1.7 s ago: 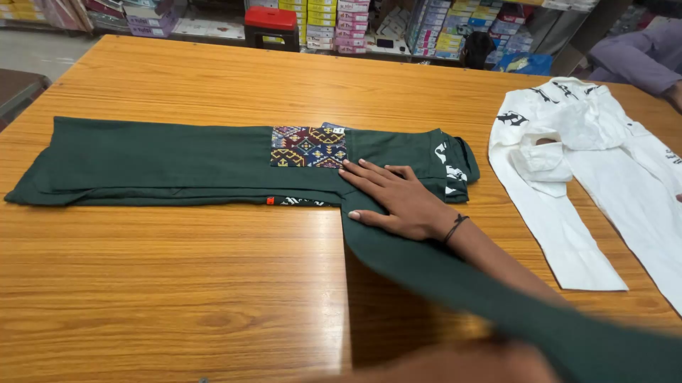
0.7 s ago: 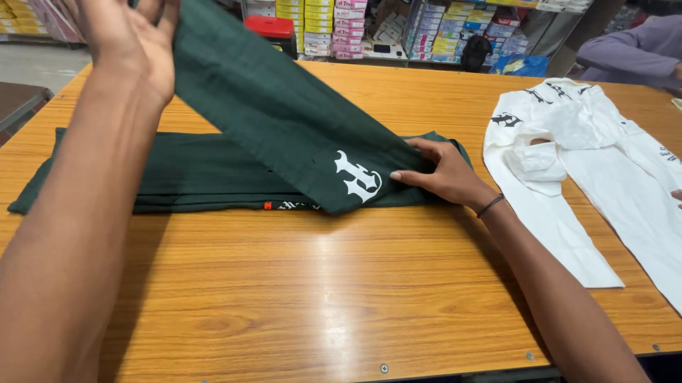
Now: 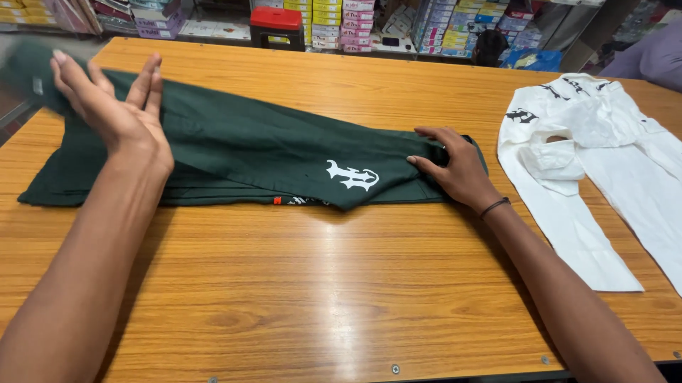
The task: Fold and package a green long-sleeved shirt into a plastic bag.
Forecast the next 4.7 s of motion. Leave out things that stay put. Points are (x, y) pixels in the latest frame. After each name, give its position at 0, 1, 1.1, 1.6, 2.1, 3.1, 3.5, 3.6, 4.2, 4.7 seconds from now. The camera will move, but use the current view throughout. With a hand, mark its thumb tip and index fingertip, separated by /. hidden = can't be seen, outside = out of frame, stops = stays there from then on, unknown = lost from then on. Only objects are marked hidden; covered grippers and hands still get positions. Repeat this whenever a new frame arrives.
green long-sleeved shirt: (272, 154) (266, 172) (266, 173) (266, 177) (272, 177) (267, 172) (268, 174) (267, 170) (272, 173) (275, 171)
left hand: (60, 66)/(58, 57) (83, 147)/(79, 149) (71, 148)/(70, 144) (45, 134)/(48, 132) (56, 132)/(52, 126) (35, 131)/(31, 127) (52, 130)/(56, 120) (45, 128)/(52, 117) (54, 152)/(47, 125) (65, 155)/(56, 138)
right hand: (410, 161)/(417, 130) (383, 194)/(379, 189) (383, 199)/(378, 195) (382, 198)/(377, 188) (423, 166)/(422, 148) (385, 175)/(385, 159) (364, 212)/(351, 197) (364, 210)/(351, 193) (381, 196)/(380, 168) (401, 180)/(409, 145)

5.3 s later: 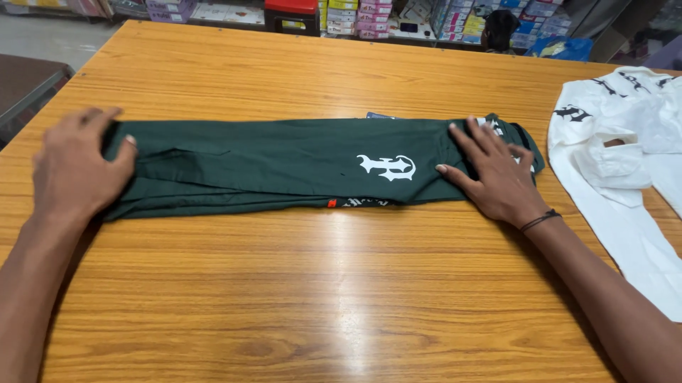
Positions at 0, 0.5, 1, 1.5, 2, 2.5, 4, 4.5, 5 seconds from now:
green long-sleeved shirt: (318, 163) (329, 159) (357, 182) (394, 186) (411, 183) (427, 174) (433, 175) stops
left hand: (119, 140)/(102, 112) (167, 153)/(149, 145) (273, 210)/(272, 194) (317, 256)/(328, 234) (339, 316)/(350, 296) (333, 327)/(364, 309) unknown
right hand: (444, 170)/(456, 127) (452, 160)/(469, 168) (451, 150)/(455, 122) (452, 170)/(438, 149) (442, 167)/(433, 147) (445, 173)/(434, 141) (424, 199)/(413, 173) (418, 217)/(401, 188) (416, 219)/(397, 189)

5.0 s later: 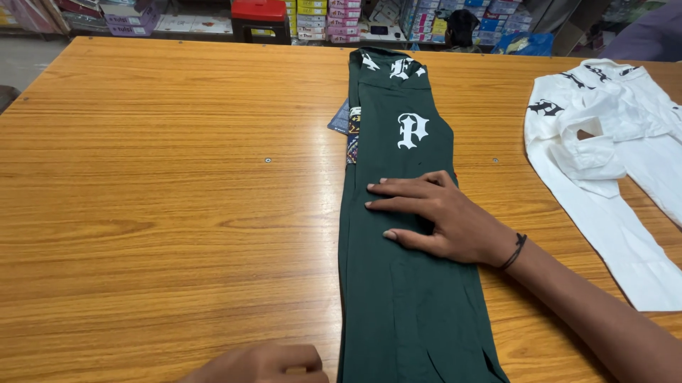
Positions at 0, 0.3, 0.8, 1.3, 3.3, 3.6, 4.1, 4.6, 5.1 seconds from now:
green long-sleeved shirt: (403, 194) (400, 186) (400, 189) (402, 188) (400, 187) (395, 190) (395, 182) (368, 203) (349, 234)
left hand: (308, 380)/(310, 382) (335, 376)/(359, 376) (333, 379)/(340, 369) (330, 372)/(344, 361) outside/(336, 370) outside/(352, 368) (326, 379)/(351, 373) (316, 323)/(335, 259) (295, 292)/(311, 239)
right hand: (392, 237)/(370, 207) (395, 202)/(392, 172) (370, 321)/(351, 311) (379, 316)/(364, 314) outside (388, 251)/(376, 240) (383, 227)/(361, 210) (359, 314)/(332, 254) outside/(309, 343)

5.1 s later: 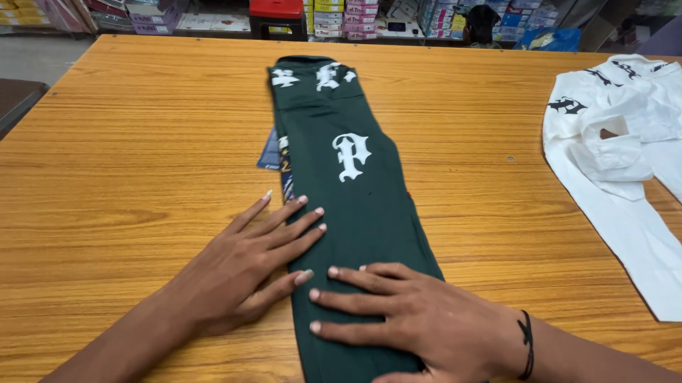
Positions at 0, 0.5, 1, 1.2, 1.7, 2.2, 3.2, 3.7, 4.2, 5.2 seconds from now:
green long-sleeved shirt: (357, 223) (337, 228) (305, 192) (300, 179) (292, 200) (288, 189) (277, 198) stops
left hand: (303, 278)/(320, 227) (266, 223)/(280, 191) (238, 191)/(230, 164) (262, 216)/(245, 198) (263, 220)/(254, 171) (190, 180)/(165, 150) (267, 220)/(269, 188) (252, 209)/(249, 143) (265, 191)/(257, 177) (272, 204)/(265, 164)
right hand: outside/(315, 327) (381, 372)/(323, 322) (407, 277)/(375, 256) (449, 216)/(432, 199) (406, 214)/(403, 167) (431, 187)/(441, 146) (443, 181)/(454, 148) (442, 182)/(456, 152) (441, 181)/(454, 149) (441, 180)/(454, 144)

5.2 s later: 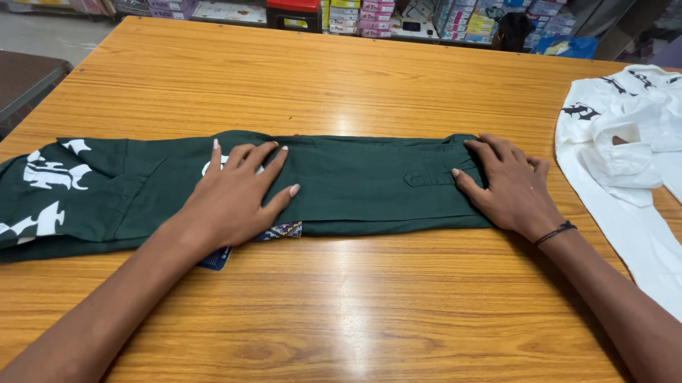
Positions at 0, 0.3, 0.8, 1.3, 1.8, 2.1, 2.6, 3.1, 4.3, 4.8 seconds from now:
green long-sleeved shirt: (293, 185) (293, 181) (287, 173) (287, 171) (339, 143) (334, 142) (388, 122) (329, 175) (333, 171) (354, 158)
left hand: (288, 188)/(283, 148) (292, 188)/(293, 144) (214, 142)/(204, 113) (274, 217)/(292, 164) (208, 144)/(219, 109) (257, 152)/(246, 120) (272, 163)/(264, 124) (280, 160)/(269, 125) (292, 167)/(294, 146) (297, 181)/(301, 152)
right hand: (458, 175)/(473, 140) (438, 189)/(433, 145) (451, 176)/(457, 137) (450, 174)/(457, 134) (461, 179)/(512, 198) (431, 206)/(412, 170) (453, 184)/(451, 146) (419, 271)/(395, 257) (400, 267)/(378, 253) (421, 225)/(397, 214)

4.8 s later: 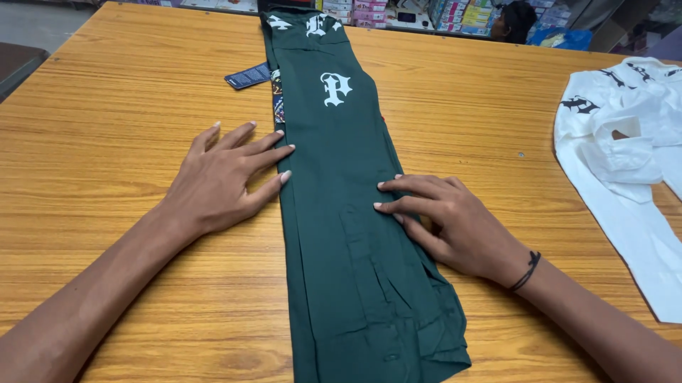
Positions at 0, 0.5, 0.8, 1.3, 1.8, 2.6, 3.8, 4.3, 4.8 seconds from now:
left hand: (282, 177)/(287, 148) (272, 170)/(284, 146) (276, 176)/(282, 146) (279, 201)/(296, 194) (283, 196)/(296, 191) (277, 186)/(296, 176) (279, 179)/(284, 178) (275, 181)/(276, 184) (277, 172)/(289, 151)
right hand: (406, 221)/(383, 211) (381, 271)/(361, 235) (389, 246)/(368, 220) (412, 249)/(374, 237) (409, 261)/(375, 245) (375, 381)/(344, 351) (388, 365)/(366, 360) (389, 352)/(368, 346) (412, 352)/(376, 356)

